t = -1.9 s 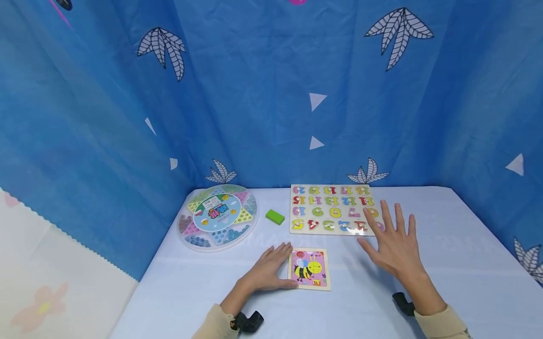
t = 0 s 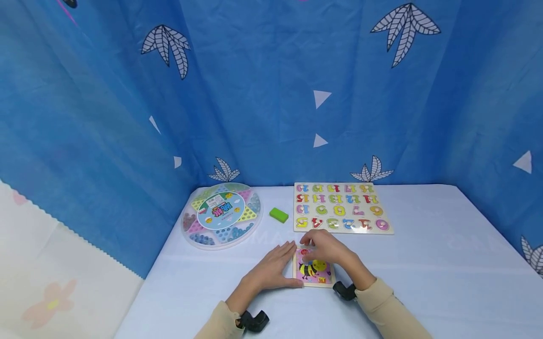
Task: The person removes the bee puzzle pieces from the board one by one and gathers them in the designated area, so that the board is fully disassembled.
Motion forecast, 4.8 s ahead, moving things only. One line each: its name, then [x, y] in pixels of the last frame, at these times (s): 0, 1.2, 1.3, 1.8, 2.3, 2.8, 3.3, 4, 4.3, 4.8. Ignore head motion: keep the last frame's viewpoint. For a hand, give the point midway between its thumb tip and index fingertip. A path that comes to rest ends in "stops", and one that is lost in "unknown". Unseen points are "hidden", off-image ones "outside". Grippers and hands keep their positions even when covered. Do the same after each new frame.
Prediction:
pink puzzle piece with red flower: [303, 253] [303, 252] [303, 252] [304, 253] [304, 252] [309, 251] [330, 249] [342, 250] stops
right hand: [301, 255] [299, 258] [299, 257] [301, 257] [301, 257] [306, 255] [328, 254] [342, 254] stops

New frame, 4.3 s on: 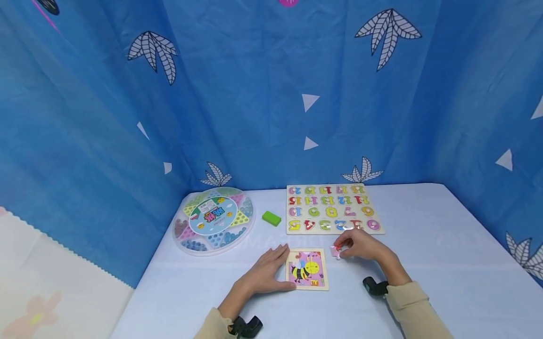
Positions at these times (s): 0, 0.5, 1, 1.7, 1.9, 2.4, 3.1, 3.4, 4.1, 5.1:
right hand: [337, 255] [337, 255] [336, 253] [317, 258] [311, 261] [304, 261] [305, 260] [305, 260] [304, 260] [310, 258]

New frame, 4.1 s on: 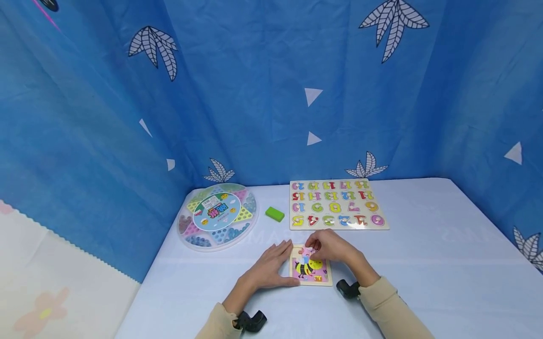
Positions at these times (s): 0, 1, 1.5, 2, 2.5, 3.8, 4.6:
pink puzzle piece with blue wing tip: [308, 251] [313, 249] [332, 245] [349, 245] [357, 245] [359, 246] hidden
right hand: [307, 256] [314, 254] [333, 251] [351, 249] [358, 250] [360, 251] [343, 253]

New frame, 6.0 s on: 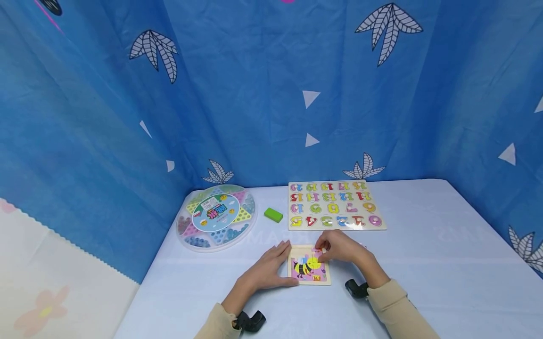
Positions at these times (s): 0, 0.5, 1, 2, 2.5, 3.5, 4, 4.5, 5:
pink puzzle piece with bee antennae: [318, 252] [318, 252] [318, 251] [319, 251] [322, 250] [353, 249] [364, 248] [373, 247] [377, 247]
right hand: [317, 258] [316, 258] [317, 257] [318, 255] [323, 253] [353, 252] [366, 251] [374, 250] [379, 251]

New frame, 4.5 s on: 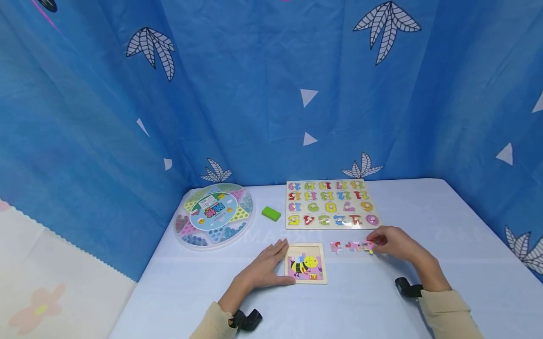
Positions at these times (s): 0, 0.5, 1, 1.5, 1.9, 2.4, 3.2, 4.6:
right hand: [371, 249] [375, 251] [375, 250] [375, 250] [376, 249] [355, 250] [317, 259] [293, 267]

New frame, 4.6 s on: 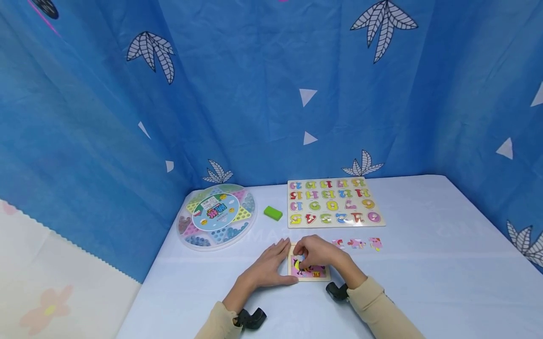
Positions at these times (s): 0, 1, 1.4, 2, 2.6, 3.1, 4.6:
puzzle piece with striped bee tail: [298, 261] [298, 259] [299, 259] [302, 258] [318, 256] [334, 255] [344, 259]
right hand: [295, 265] [295, 264] [296, 264] [300, 262] [317, 261] [332, 260] [343, 265]

